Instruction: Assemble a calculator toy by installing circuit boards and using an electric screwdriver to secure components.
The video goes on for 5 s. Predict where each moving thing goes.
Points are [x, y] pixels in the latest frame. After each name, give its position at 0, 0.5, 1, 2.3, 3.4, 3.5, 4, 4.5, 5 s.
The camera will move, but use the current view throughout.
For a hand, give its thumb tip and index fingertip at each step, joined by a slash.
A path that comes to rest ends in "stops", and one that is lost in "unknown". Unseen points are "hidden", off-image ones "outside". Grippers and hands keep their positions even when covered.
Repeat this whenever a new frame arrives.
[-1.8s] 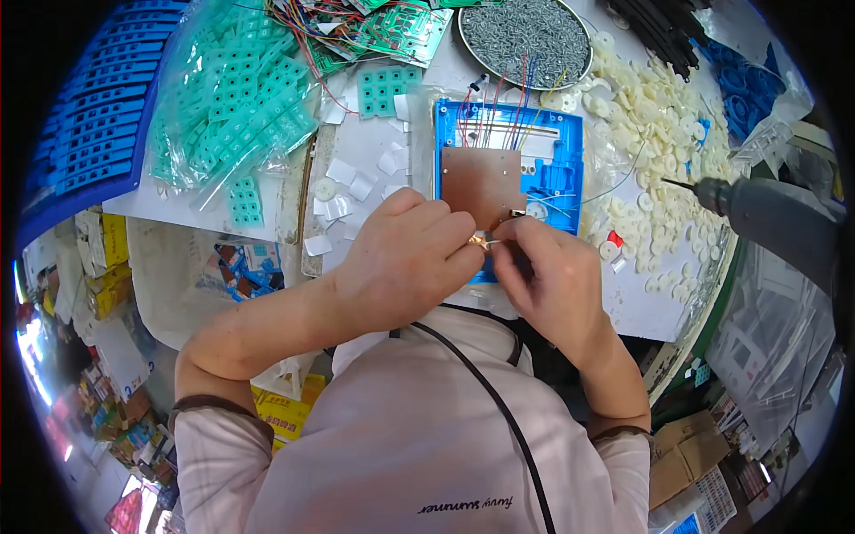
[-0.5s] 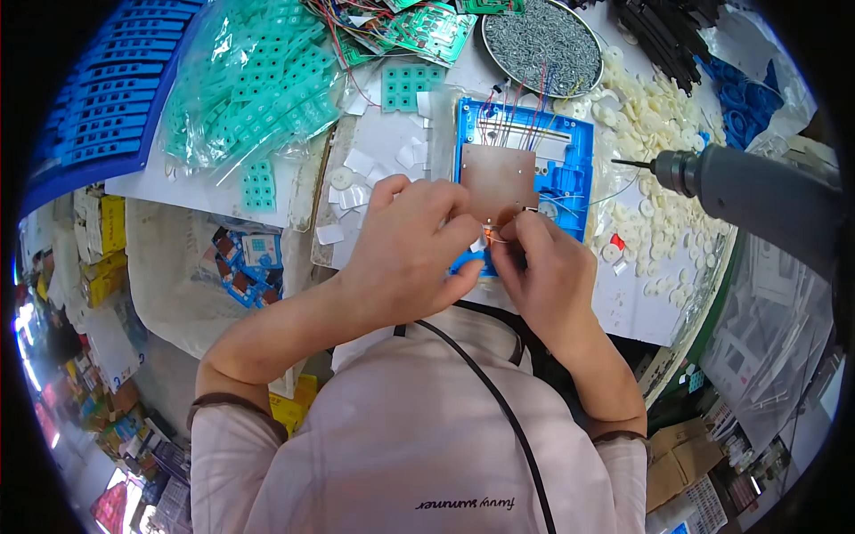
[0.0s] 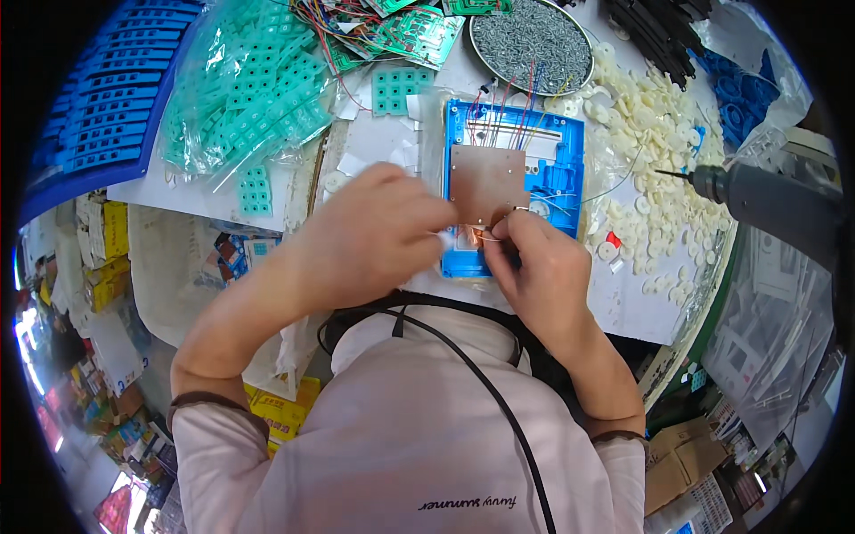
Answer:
thin red wire pair: [458, 235] [434, 215] [470, 228] [492, 264] [482, 260] [483, 257] [499, 246] [521, 257] [543, 265]
left hand: [410, 259]/[424, 245] [407, 212]/[399, 211] [487, 192]/[482, 173] [441, 205]/[471, 177] [429, 269]/[460, 230] [429, 268]/[459, 230] [417, 264]/[455, 237] [452, 259]/[476, 243] [510, 286]/[525, 270]
right hand: [492, 238]/[503, 236] [487, 265]/[473, 236] [481, 280]/[481, 234] [536, 257]/[533, 235] [523, 258]/[519, 246] [524, 255]/[522, 242] [524, 268]/[526, 256] [548, 277]/[555, 276] [558, 280]/[563, 269]

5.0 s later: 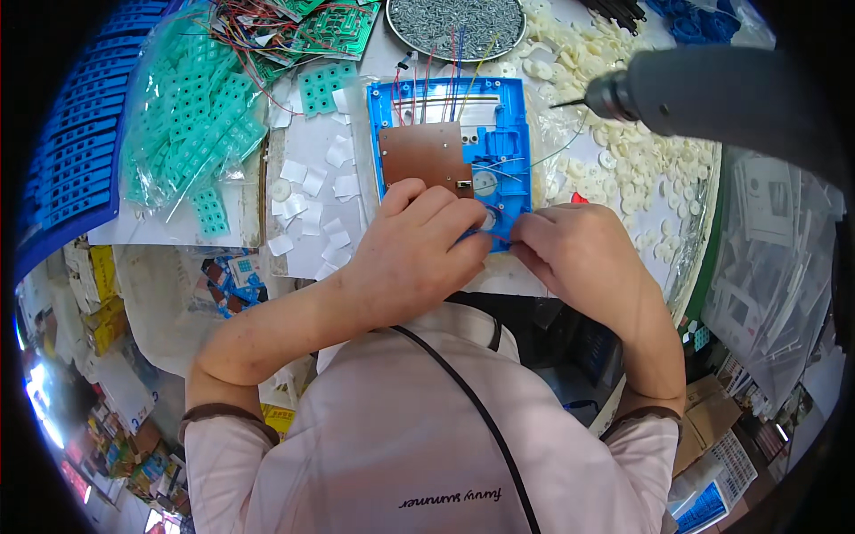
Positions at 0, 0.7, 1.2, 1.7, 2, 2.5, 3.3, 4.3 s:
blue toy casing with brown circuit board: [450, 164] [450, 164] [450, 164] [450, 164] [450, 164] [450, 161] [447, 171] [447, 182]
thin red wire pair: [498, 238] [483, 242] [500, 250] [517, 248] [519, 244] [512, 241] [472, 238] [472, 238]
left hand: [470, 266]/[480, 247] [460, 266]/[461, 259] [457, 267]/[491, 251] [453, 270]/[503, 252] [454, 273]/[503, 252] [460, 272]/[499, 250] [422, 96]/[413, 75] [439, 116]/[435, 106]
right hand: [521, 252]/[524, 239] [521, 253]/[524, 247] [508, 258]/[520, 251] [524, 250]/[514, 244] [525, 246]/[525, 251] [525, 243]/[528, 245] [449, 161]/[450, 150] [488, 131]/[488, 126]

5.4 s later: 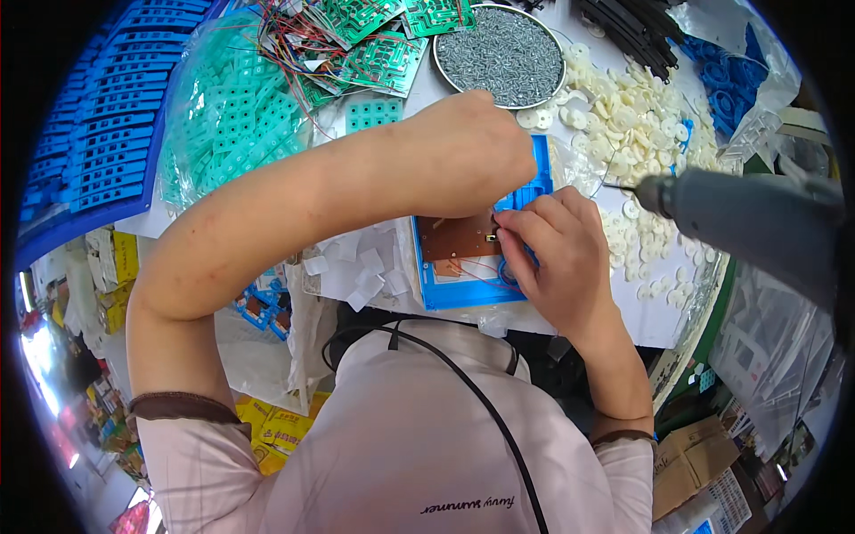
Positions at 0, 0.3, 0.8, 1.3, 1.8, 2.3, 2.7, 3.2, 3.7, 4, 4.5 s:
small black switch with wire leads: [458, 116] [458, 116] [458, 116] [458, 116] [458, 116] [458, 116] [458, 116] [458, 116] [479, 123] [503, 162] [508, 178]
left hand: [488, 183]/[486, 179] [487, 215]/[488, 203] [494, 171]/[500, 164] [495, 175]/[487, 170] [484, 172]/[481, 166] [482, 177]/[481, 169] [489, 190]/[492, 169] [404, 189]/[405, 138] [473, 134]/[475, 114] [497, 177]/[486, 165] [489, 192]/[489, 178]
right hand: [510, 234]/[509, 224] [514, 233]/[516, 223] [536, 217]/[523, 204] [516, 195]/[523, 185] [528, 230]/[518, 205] [520, 230]/[504, 185] [513, 243]/[503, 190] [523, 230]/[530, 199] [476, 228]/[472, 206] [475, 254]/[470, 220] [510, 202]/[523, 173]

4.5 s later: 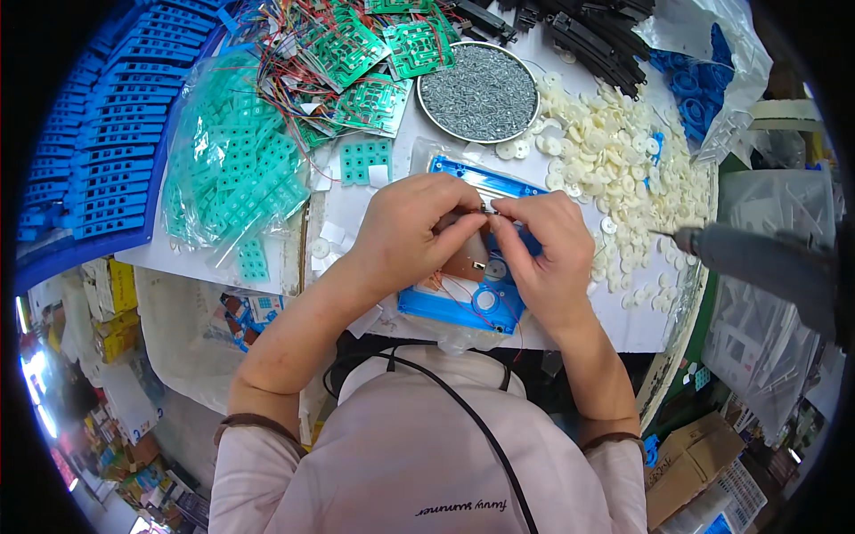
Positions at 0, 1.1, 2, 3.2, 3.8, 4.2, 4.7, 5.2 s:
black plastic mechanism: hidden outside [538, 204] [489, 219] [474, 222] [473, 246] [465, 243] [477, 246]
small black switch with wire leads: [486, 210] [476, 219] [455, 190] [439, 183] [438, 180] [458, 210] [462, 227] [481, 219]
left hand: [472, 221]/[470, 208] [467, 247]/[476, 231] [444, 201]/[449, 191] [431, 187]/[437, 180] [431, 190]/[435, 183] [445, 222]/[451, 206] [443, 234]/[453, 217] [446, 224]/[443, 215]
right hand: [491, 229]/[501, 202] [520, 2]/outside [530, 216]/[523, 123] [507, 251]/[502, 194] [504, 235]/[506, 196] [502, 206]/[503, 215] [494, 262]/[492, 215] [495, 271]/[502, 220]

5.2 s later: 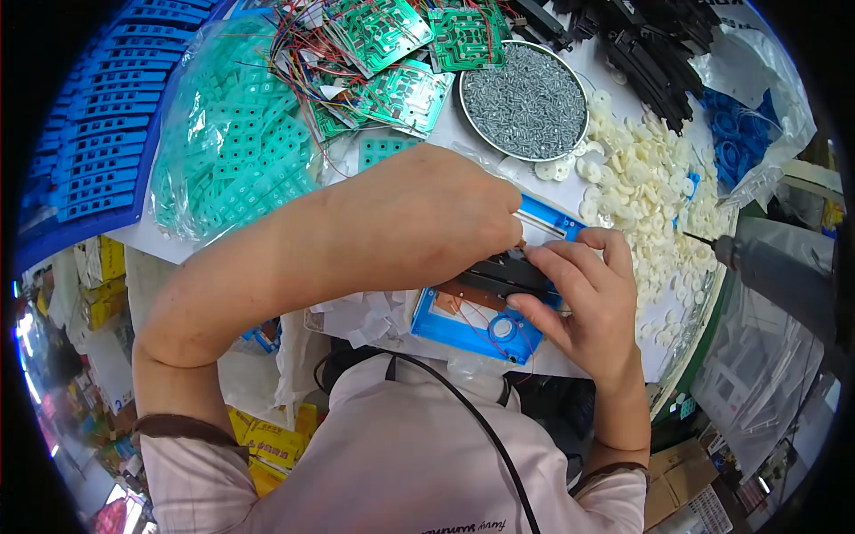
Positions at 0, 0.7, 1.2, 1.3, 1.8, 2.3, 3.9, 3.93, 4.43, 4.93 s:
black plastic mechanism: [505, 274] [529, 292] [515, 283] [514, 282] [499, 278] [490, 275] [485, 268] [484, 269] [496, 271] [496, 278]
small black switch with wire leads: [518, 251] hidden hidden hidden hidden hidden [487, 251] [486, 252] [484, 245] [488, 255]
left hand: [479, 250]/[477, 240] [468, 270]/[480, 255] [453, 288]/[456, 272] [453, 292]/[457, 273] [438, 309]/[459, 260] [479, 256]/[470, 245] [529, 176]/[524, 163] [514, 194]/[511, 180] [460, 242]/[480, 229] [465, 248]/[468, 238]
right hand: [519, 302]/[537, 251] [517, 305]/[534, 256] [510, 303]/[519, 255] [507, 302]/[511, 254] [527, 306]/[503, 267] [516, 312]/[509, 263] [524, 305]/[523, 250] stops

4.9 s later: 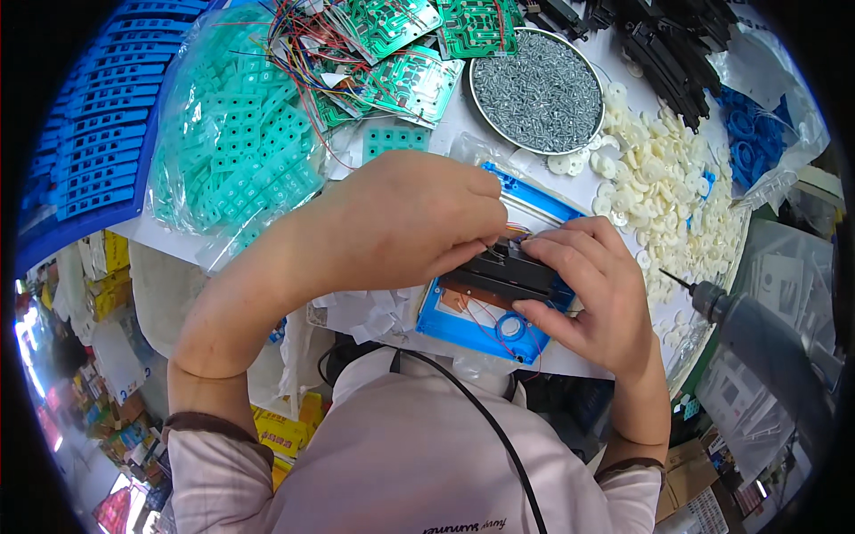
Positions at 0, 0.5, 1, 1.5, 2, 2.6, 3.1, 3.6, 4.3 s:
black plastic mechanism: [505, 274] [523, 282] [515, 291] [501, 291] [498, 287] [501, 283] [539, 280] stops
gray electric screwdriver: [772, 352] [772, 352] [772, 352] [772, 352] [772, 352] [772, 352] [772, 352] [729, 394] [701, 435]
left hand: [474, 244]/[477, 234] [469, 266]/[468, 254] [475, 266]/[481, 254] [477, 271]/[483, 260] [484, 257]/[472, 249] [538, 127]/[519, 119] [548, 103]/[538, 101] [509, 298]/[526, 288] [512, 318]/[518, 300]
right hand: [532, 306]/[537, 247] [530, 307]/[533, 248] [525, 314]/[509, 267] [531, 310]/[511, 277] [531, 312]/[509, 271] [531, 310]/[518, 262] [740, 533]/[757, 504] [687, 484]/[751, 403] [632, 529]/[697, 469]

